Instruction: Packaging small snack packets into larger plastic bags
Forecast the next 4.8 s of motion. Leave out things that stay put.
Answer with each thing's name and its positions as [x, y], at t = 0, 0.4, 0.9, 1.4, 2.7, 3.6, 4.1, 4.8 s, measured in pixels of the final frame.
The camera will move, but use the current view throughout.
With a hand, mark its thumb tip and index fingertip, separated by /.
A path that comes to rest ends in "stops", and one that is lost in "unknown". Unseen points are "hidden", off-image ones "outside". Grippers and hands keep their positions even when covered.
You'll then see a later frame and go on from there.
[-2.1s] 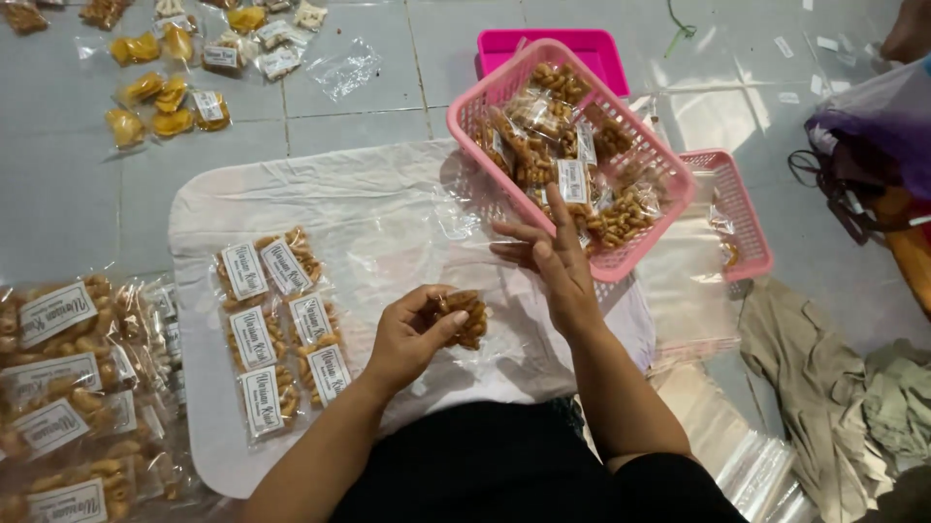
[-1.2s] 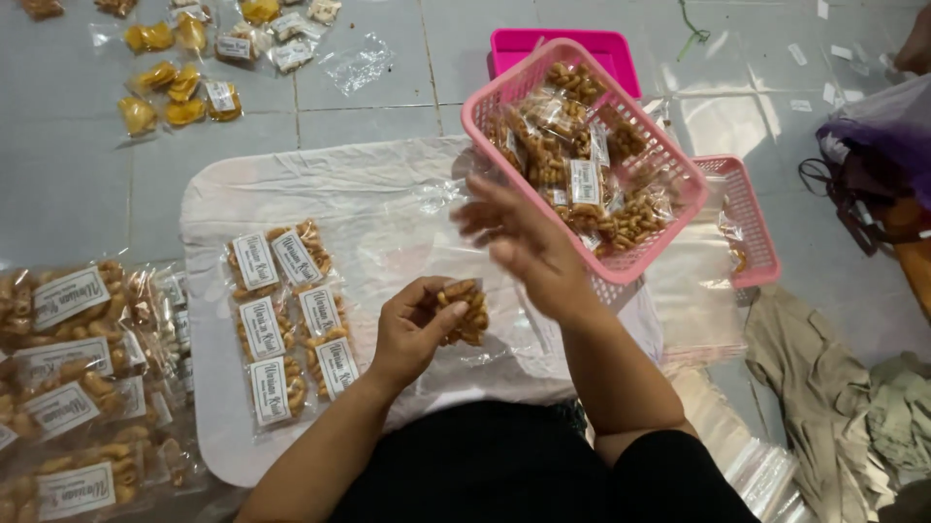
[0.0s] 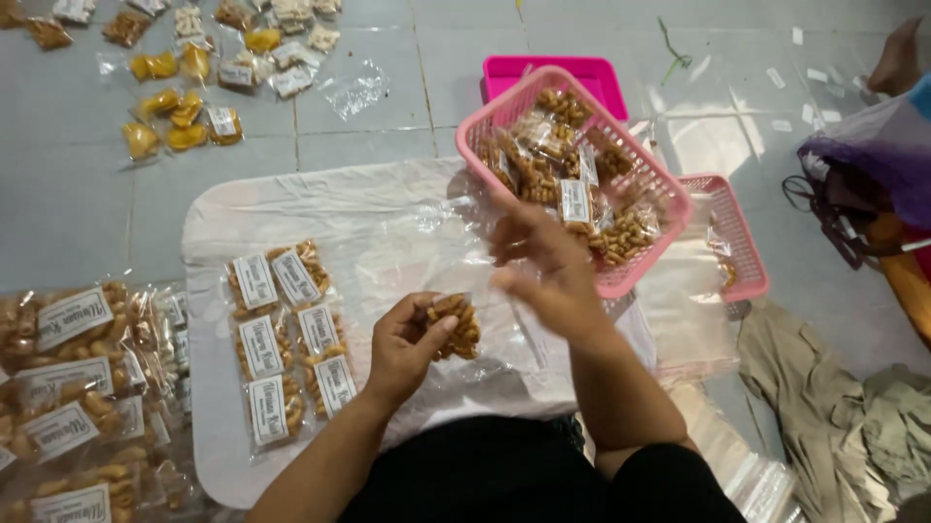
small labeled packet of brown snacks: [455, 325] [453, 313] [456, 314] stops
left hand: [462, 319]/[459, 298] [456, 310]/[454, 288] [463, 312]/[459, 290] [465, 315]/[460, 291] [466, 316]/[462, 294] [480, 329]/[474, 306] stops
right hand: [488, 283]/[492, 197] [465, 309]/[458, 244] [461, 298]/[448, 278] [464, 291]/[448, 281] [462, 303]/[447, 283] [476, 291]/[462, 269] [474, 298]/[459, 276] [481, 310]/[495, 212]

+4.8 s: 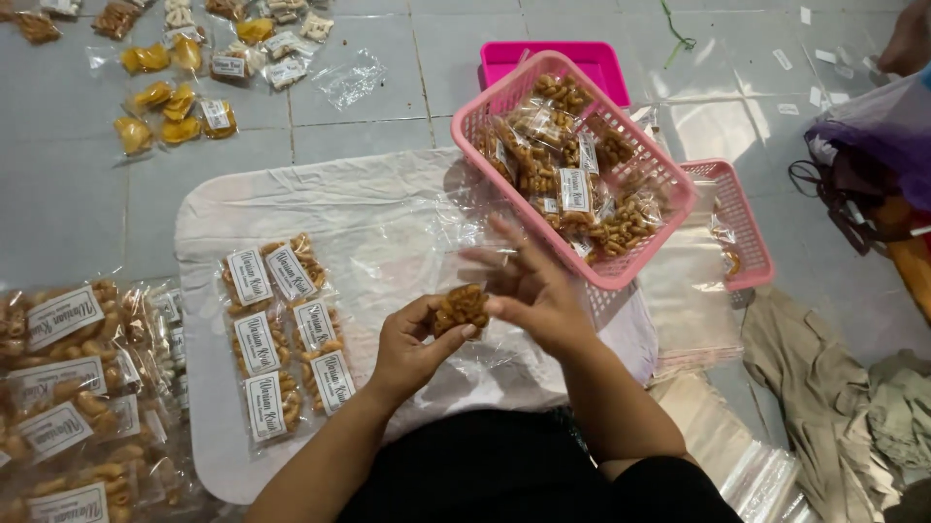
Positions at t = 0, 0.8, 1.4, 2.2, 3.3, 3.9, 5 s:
small labeled packet of brown snacks: [460, 311] [462, 309] [463, 309] [464, 306] [465, 321] [463, 331] [458, 331]
left hand: [480, 329]/[470, 310] [478, 332]/[471, 315] [480, 335]/[470, 316] [482, 328]/[473, 305] [475, 318]/[474, 310] [459, 311]/[466, 310] [439, 298]/[456, 302]
right hand: [482, 313]/[495, 213] [465, 308]/[448, 283] [466, 308]/[449, 283] [468, 277]/[454, 272] [468, 295]/[454, 269] [474, 312]/[457, 293] [461, 388]/[452, 304]

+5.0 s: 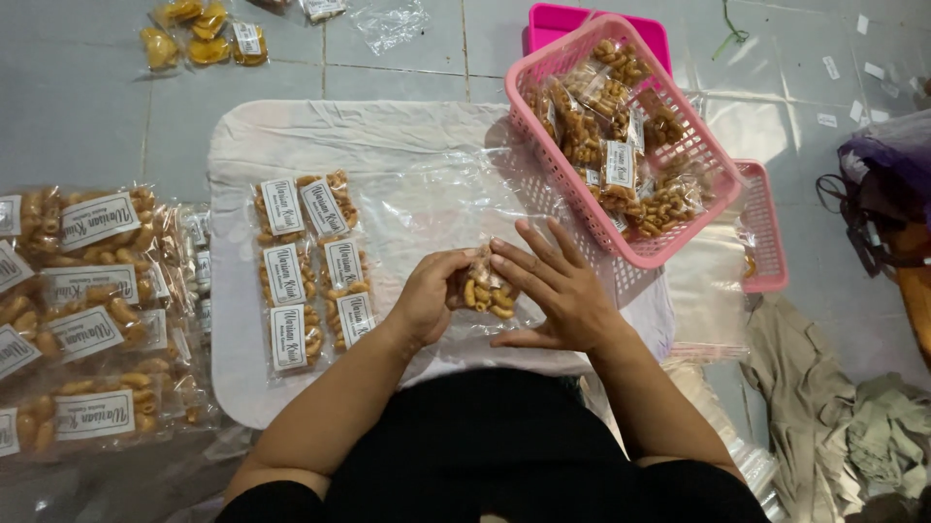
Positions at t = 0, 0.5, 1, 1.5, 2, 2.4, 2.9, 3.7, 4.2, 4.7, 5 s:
small labeled packet of brown snacks: [487, 286] [523, 274] [537, 241] [510, 252] [495, 278] [495, 278] [483, 275] [604, 215] [549, 235] [464, 235] [411, 229]
left hand: [469, 253]/[485, 259] [478, 261]/[511, 264] [506, 276]/[493, 230] [500, 265]/[493, 249] [498, 300]/[485, 277] [486, 276]/[475, 249] [477, 271]/[460, 243] [324, 215]/[290, 178] [322, 230]/[285, 192] [325, 237]/[288, 195] [326, 240]/[293, 197]
right hand: [486, 341]/[489, 257] [529, 293]/[511, 252] [564, 219]/[535, 214] [530, 245]/[521, 277] [508, 278]/[504, 289] [553, 259]/[501, 237] [526, 268]/[508, 239] [610, 234]/[654, 207] [563, 248]/[565, 238] [513, 239]/[487, 227] [462, 263]/[433, 243]

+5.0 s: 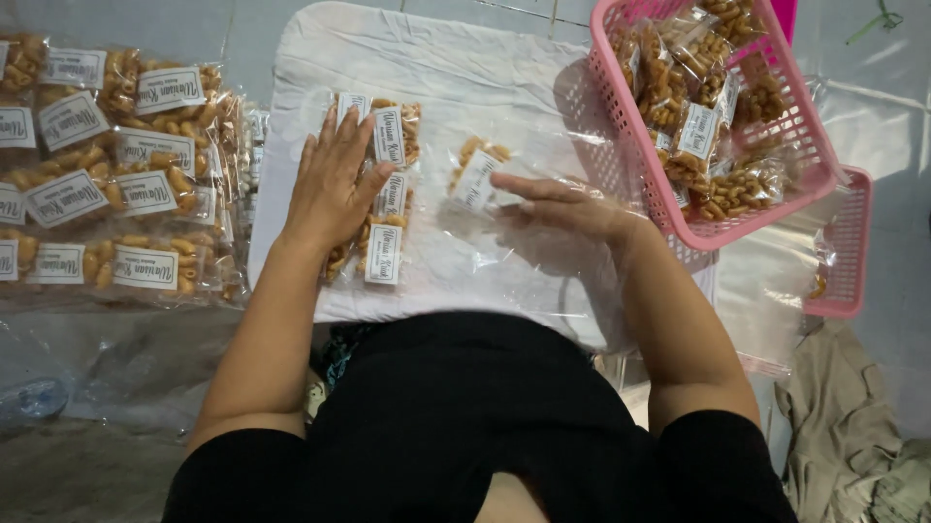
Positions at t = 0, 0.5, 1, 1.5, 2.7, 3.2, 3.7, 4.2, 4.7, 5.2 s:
small labeled packet of brown snacks: [477, 174] [446, 147] [442, 147] [444, 151] [434, 126] stops
small labeled packet of brown snacks: [695, 135] [695, 135] [695, 135] [695, 135] [695, 135] [695, 135] [736, 134] [606, 205] [570, 253] [571, 248]
left hand: [393, 167]/[371, 118] [404, 176]/[380, 121] [415, 185]/[385, 121] [446, 194]/[435, 123] [438, 181]/[442, 137] [434, 167]/[432, 118] [433, 172]/[426, 115] [592, 240]/[587, 180] [567, 252]/[569, 242] [579, 251]/[574, 219]
right hand: [519, 222]/[495, 195] [488, 178]/[463, 143] [463, 156]/[454, 150] [444, 190]/[452, 157] [522, 233]/[506, 188] [772, 197]/[779, 177] [715, 174]/[761, 121] [591, 243]/[644, 169] [620, 218]/[607, 213] [603, 245]/[612, 212]

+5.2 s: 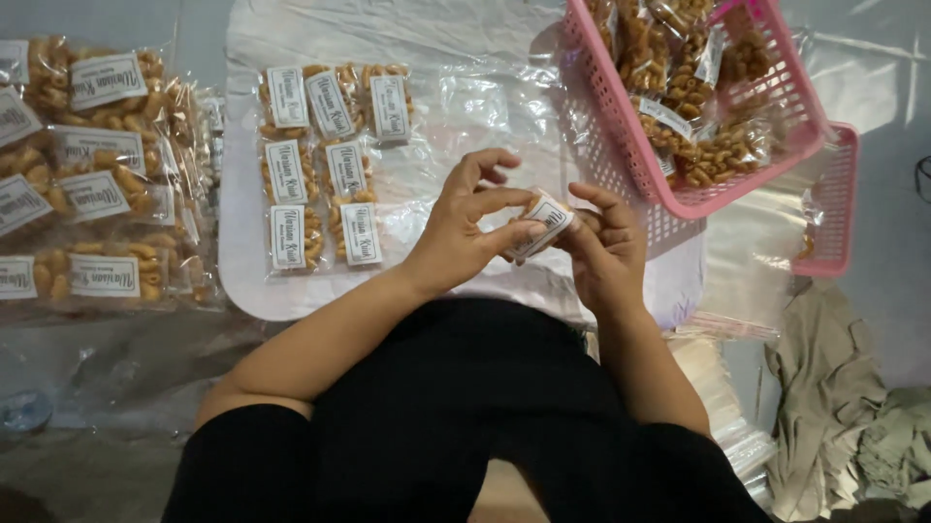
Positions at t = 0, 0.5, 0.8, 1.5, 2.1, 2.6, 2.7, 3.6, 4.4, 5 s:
small labeled packet of brown snacks: [538, 228] [595, 210] [676, 192] [614, 191] [520, 173] [449, 160] [443, 156] hidden hidden hidden
left hand: [544, 232]/[537, 198] [559, 225]/[547, 163] [563, 183]/[590, 172] [568, 167]/[577, 169] [586, 171]/[580, 172] [579, 160]/[581, 161] [581, 160]/[582, 159] [407, 127]/[426, 82] [424, 184]/[412, 125] [419, 179]/[411, 129]
right hand: [572, 222]/[579, 186] [582, 229]/[652, 188] [663, 219]/[731, 211] [608, 212]/[619, 200] [563, 196]/[559, 207] [498, 190]/[494, 182] [493, 189]/[486, 179] [451, 185]/[408, 174] [432, 203]/[407, 163] [494, 213]/[478, 169]

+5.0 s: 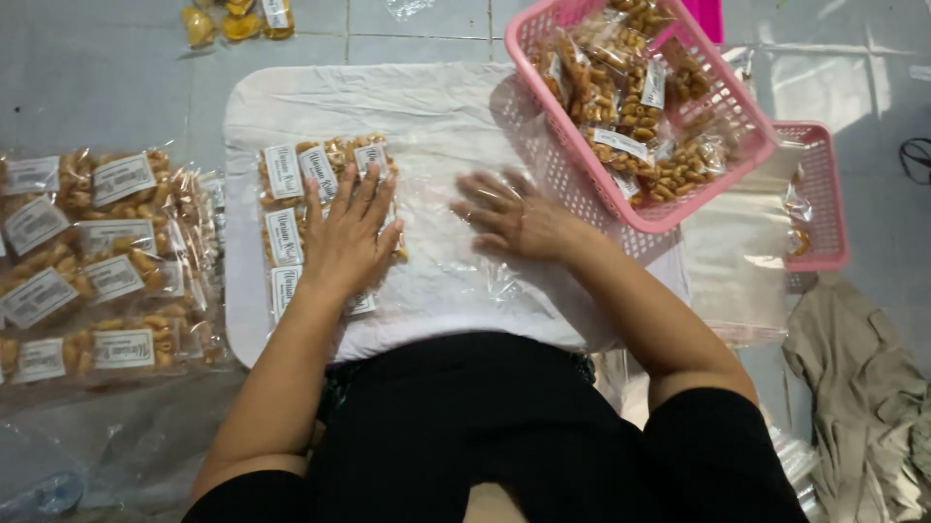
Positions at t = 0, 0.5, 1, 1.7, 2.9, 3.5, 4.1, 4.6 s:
small labeled packet of brown snacks: hidden hidden hidden [588, 69] [606, 171] [502, 315] [533, 274] [524, 270]
left hand: [401, 223]/[390, 181] [403, 222]/[389, 181] [411, 225]/[391, 176] [413, 227]/[391, 176] [441, 233]/[416, 181] [487, 326]/[492, 309] [493, 284]/[492, 244] [499, 299]/[504, 278]
right hand: [473, 245]/[454, 208] [673, 182]/[658, 166] [725, 86]/[719, 71] [608, 57]/[593, 39] [600, 195]/[617, 166] [523, 324]/[524, 278] [548, 276]/[555, 230] [536, 273]/[536, 253]

